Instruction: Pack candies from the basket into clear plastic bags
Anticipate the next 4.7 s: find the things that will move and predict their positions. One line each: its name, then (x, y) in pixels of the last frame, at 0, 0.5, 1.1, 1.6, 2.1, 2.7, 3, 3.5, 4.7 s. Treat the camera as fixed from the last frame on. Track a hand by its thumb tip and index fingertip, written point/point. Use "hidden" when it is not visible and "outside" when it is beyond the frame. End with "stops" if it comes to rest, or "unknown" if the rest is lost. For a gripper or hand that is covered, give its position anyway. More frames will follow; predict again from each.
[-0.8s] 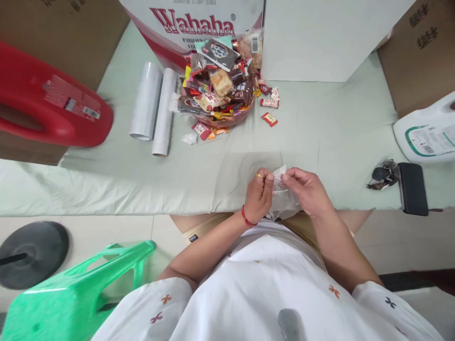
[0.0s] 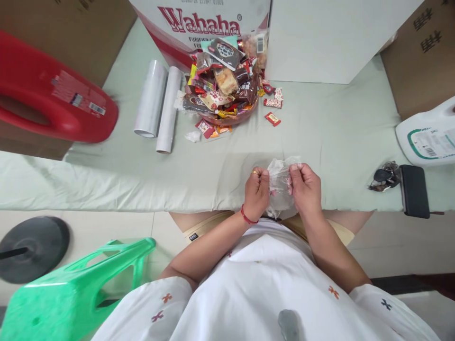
clear plastic bag: (280, 186) (304, 193) (290, 194) (286, 185) (287, 192) (294, 186) (291, 193) (292, 189) (292, 185)
left hand: (268, 169)/(267, 180) (284, 172)/(284, 185) (296, 179)/(283, 189) (271, 176)/(261, 184) (288, 168)/(278, 179) (278, 171)/(270, 174) (282, 180)/(273, 179) (273, 179)/(256, 176) (261, 163)/(255, 169)
right hand: (291, 164)/(290, 175) (291, 167)/(291, 173) (295, 168)/(294, 175) (310, 162)/(305, 170) (307, 168)/(303, 172) (321, 163)/(315, 174) (311, 163)/(306, 173) (320, 167)/(313, 175) (330, 165)/(320, 173)

